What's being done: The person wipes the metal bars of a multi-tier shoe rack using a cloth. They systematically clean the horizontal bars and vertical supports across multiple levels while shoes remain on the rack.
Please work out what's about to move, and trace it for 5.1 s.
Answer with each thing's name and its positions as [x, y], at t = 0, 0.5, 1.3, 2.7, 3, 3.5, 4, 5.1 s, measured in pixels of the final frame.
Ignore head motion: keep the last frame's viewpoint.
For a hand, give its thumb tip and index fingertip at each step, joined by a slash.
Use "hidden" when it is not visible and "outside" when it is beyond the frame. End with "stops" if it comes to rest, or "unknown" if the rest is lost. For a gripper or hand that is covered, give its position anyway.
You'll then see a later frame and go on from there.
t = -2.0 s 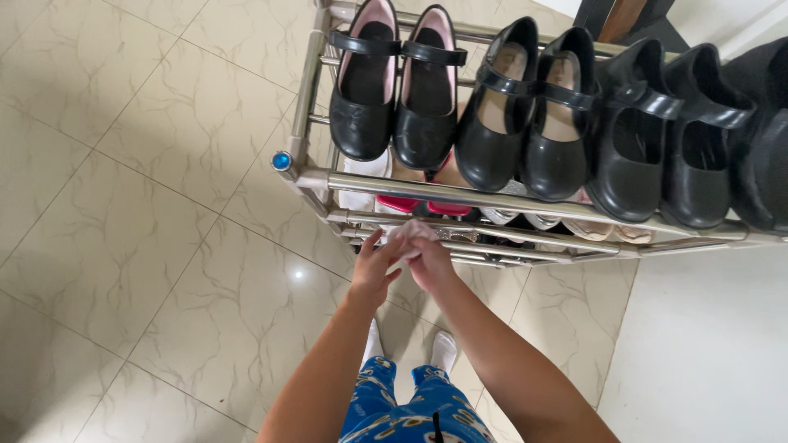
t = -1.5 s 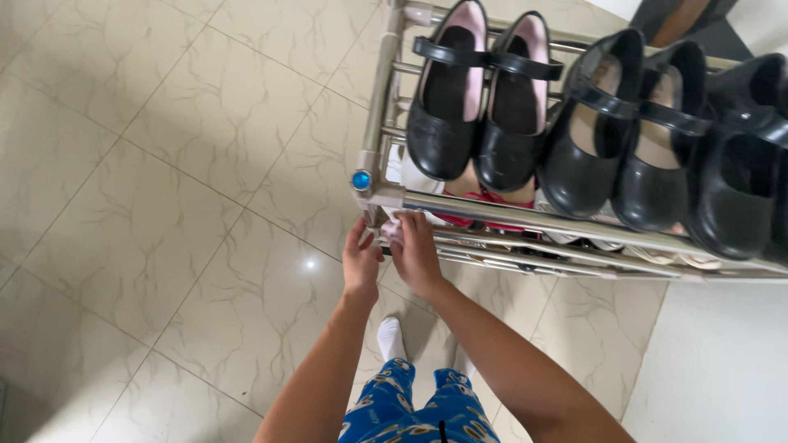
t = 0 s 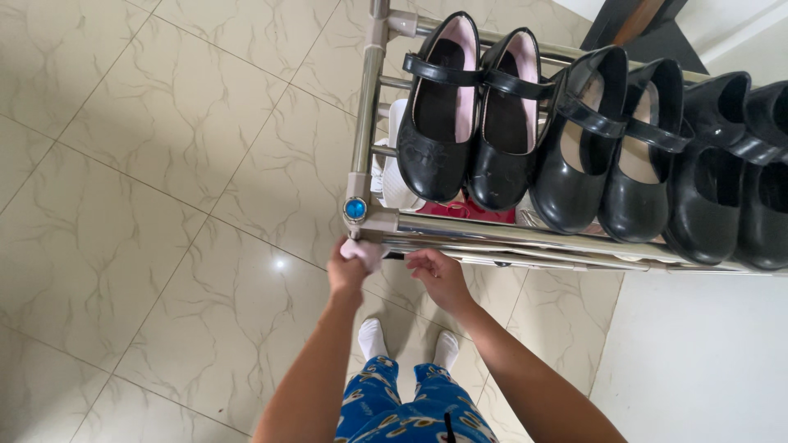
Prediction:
pale pink cloth: [362, 252] [417, 246] [596, 265] [581, 285] [565, 293] [526, 295] [527, 299] [389, 284]
left hand: [359, 258]/[343, 235] [405, 254]/[391, 248] [473, 258]/[460, 253] [488, 261]/[478, 250] [469, 277]/[462, 268] [448, 275]/[443, 271] [437, 278]/[432, 273] [380, 266]/[382, 265]
right hand: [418, 266]/[408, 257] [439, 254]/[425, 248] [614, 262]/[611, 258] [595, 283]/[592, 279] [579, 290]/[587, 284] [537, 284]/[540, 287] [532, 284]/[534, 285] [395, 272]/[393, 270]

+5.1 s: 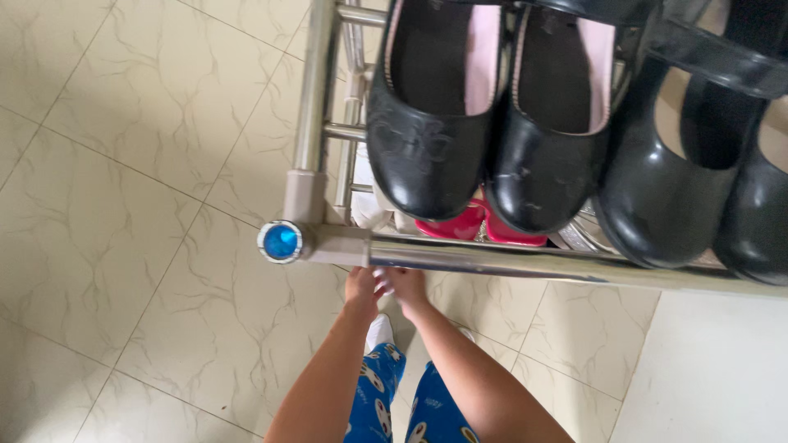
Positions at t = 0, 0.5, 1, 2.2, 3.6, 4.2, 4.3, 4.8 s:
pale pink cloth: [382, 281] [476, 296] [378, 289] [582, 310] [521, 361] [478, 389] [479, 392] [481, 378]
left hand: [371, 261]/[374, 258] [357, 271]/[356, 266] [352, 268]/[352, 266] [452, 278]/[447, 275] [469, 267]/[488, 263] [415, 277]/[437, 270] [406, 292]/[418, 279] [413, 385]/[419, 371]
right hand: [389, 267]/[387, 264] [481, 282]/[499, 272] [397, 268]/[393, 269] [594, 293]/[595, 284] [549, 372]/[550, 367] [499, 370]/[491, 366] [519, 365]/[502, 359] [551, 338]/[524, 321]

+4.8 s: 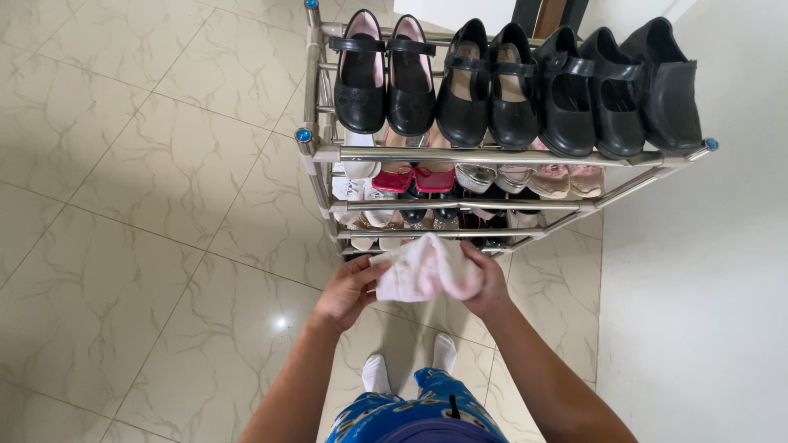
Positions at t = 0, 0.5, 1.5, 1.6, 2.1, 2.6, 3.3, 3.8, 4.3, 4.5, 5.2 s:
pale pink cloth: [426, 269] [396, 188] [523, 159] [528, 156] [528, 173] [610, 166] [596, 173] [488, 151] [376, 137] [413, 145] [333, 122]
left hand: [383, 263]/[387, 264] [363, 207]/[382, 203] [413, 193]/[385, 144] [415, 194]/[388, 144] [449, 191]/[431, 136] [487, 188]/[471, 138] [477, 193]/[472, 136] [374, 166]/[342, 148] [311, 133]/[311, 120] stops
right hand: [465, 244]/[450, 242] [411, 209]/[394, 187] [533, 191]/[515, 162] [530, 185]/[517, 156] [546, 196]/[529, 173] [602, 192]/[603, 165] [595, 197]/[597, 173] [495, 180]/[475, 164] [384, 167]/[366, 154] [417, 177]/[394, 155] [353, 148]/[330, 108]

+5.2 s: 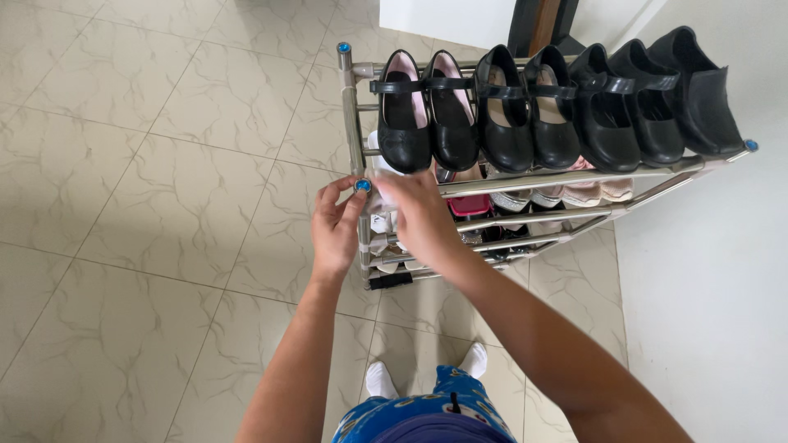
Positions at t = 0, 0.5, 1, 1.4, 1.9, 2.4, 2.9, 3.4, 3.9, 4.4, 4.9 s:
pale pink cloth: [384, 187] [383, 177] [480, 190] [381, 228] [381, 229] [383, 233] [468, 214] [522, 207] [629, 197] [716, 194] [757, 181]
left hand: [362, 193]/[357, 181] [364, 192]/[358, 176] [352, 194]/[357, 190] [348, 203]/[363, 202] [347, 222]/[358, 220] [353, 215]/[360, 213] [363, 210]/[367, 210] [467, 204]/[468, 204] [496, 190]/[501, 192] stops
right hand: [405, 209]/[382, 175] [395, 188]/[386, 161] [470, 212]/[484, 204] [378, 224]/[394, 219] [379, 224]/[395, 214] [385, 231]/[393, 218] [489, 205]/[483, 195] [544, 202]/[535, 199] [646, 189]/[636, 182] [721, 202]/[731, 194] [750, 201]/[769, 187]

